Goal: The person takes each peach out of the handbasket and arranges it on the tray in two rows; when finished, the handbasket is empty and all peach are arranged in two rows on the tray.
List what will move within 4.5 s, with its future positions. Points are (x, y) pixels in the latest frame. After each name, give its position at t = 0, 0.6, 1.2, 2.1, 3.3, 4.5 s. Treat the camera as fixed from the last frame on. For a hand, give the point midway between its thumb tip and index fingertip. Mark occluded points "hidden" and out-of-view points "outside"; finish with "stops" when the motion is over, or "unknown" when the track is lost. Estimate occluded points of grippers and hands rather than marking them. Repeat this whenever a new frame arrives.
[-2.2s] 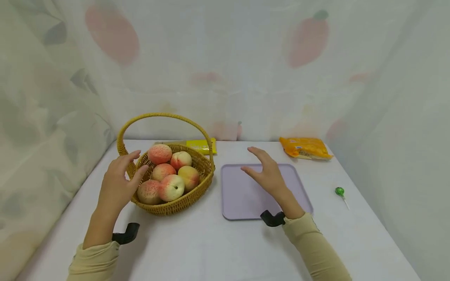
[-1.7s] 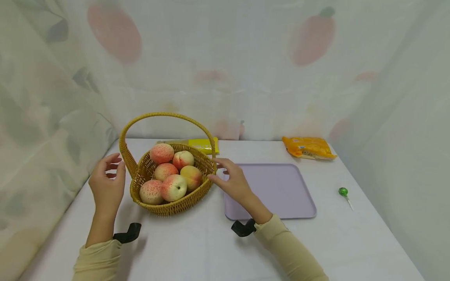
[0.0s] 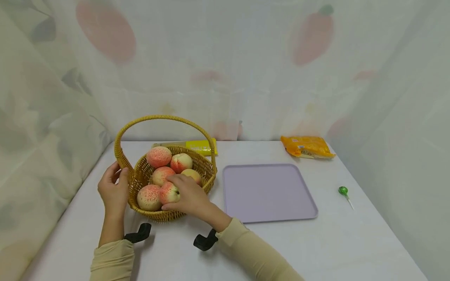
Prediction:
pink and cream peach: (171, 193) (170, 191) (201, 176) (237, 161) (231, 165) (231, 167)
right hand: (158, 194) (158, 192) (191, 174) (229, 157) (224, 164) (225, 157)

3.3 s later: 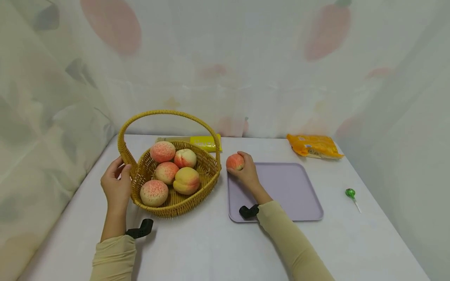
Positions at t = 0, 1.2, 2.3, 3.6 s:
right hand: (228, 161) (230, 155) (171, 176) (173, 177)

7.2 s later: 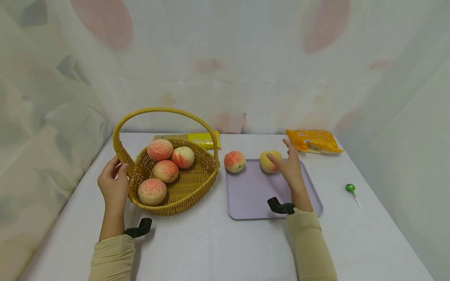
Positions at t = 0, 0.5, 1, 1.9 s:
right hand: (271, 147) (221, 153) (172, 146) (147, 142)

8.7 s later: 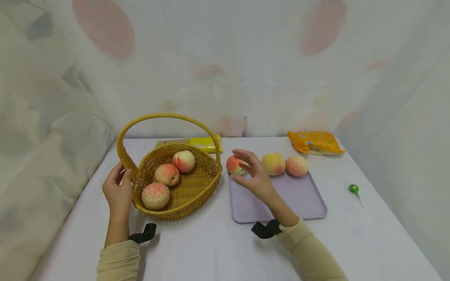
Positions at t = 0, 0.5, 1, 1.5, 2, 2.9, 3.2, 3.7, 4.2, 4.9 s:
pink speckled cream peach: (155, 196) (155, 196) (155, 196) (155, 197) (154, 197) (179, 184) (213, 183) (243, 197) (245, 205) (242, 208)
right hand: (228, 164) (162, 170) (141, 187) (143, 194) (142, 196) (169, 184) (205, 183) (237, 196) (237, 204) (235, 207)

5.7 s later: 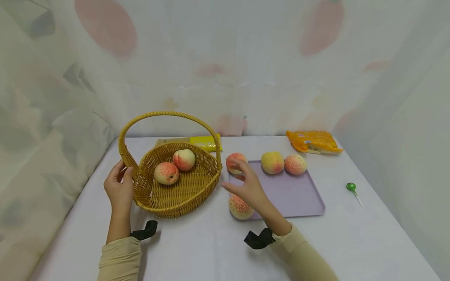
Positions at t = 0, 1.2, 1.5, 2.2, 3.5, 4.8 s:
red blushed peach: (166, 173) (166, 173) (159, 175) (159, 175) (196, 169) (272, 201)
right hand: (219, 171) (151, 160) (151, 168) (149, 167) (186, 166) (265, 200)

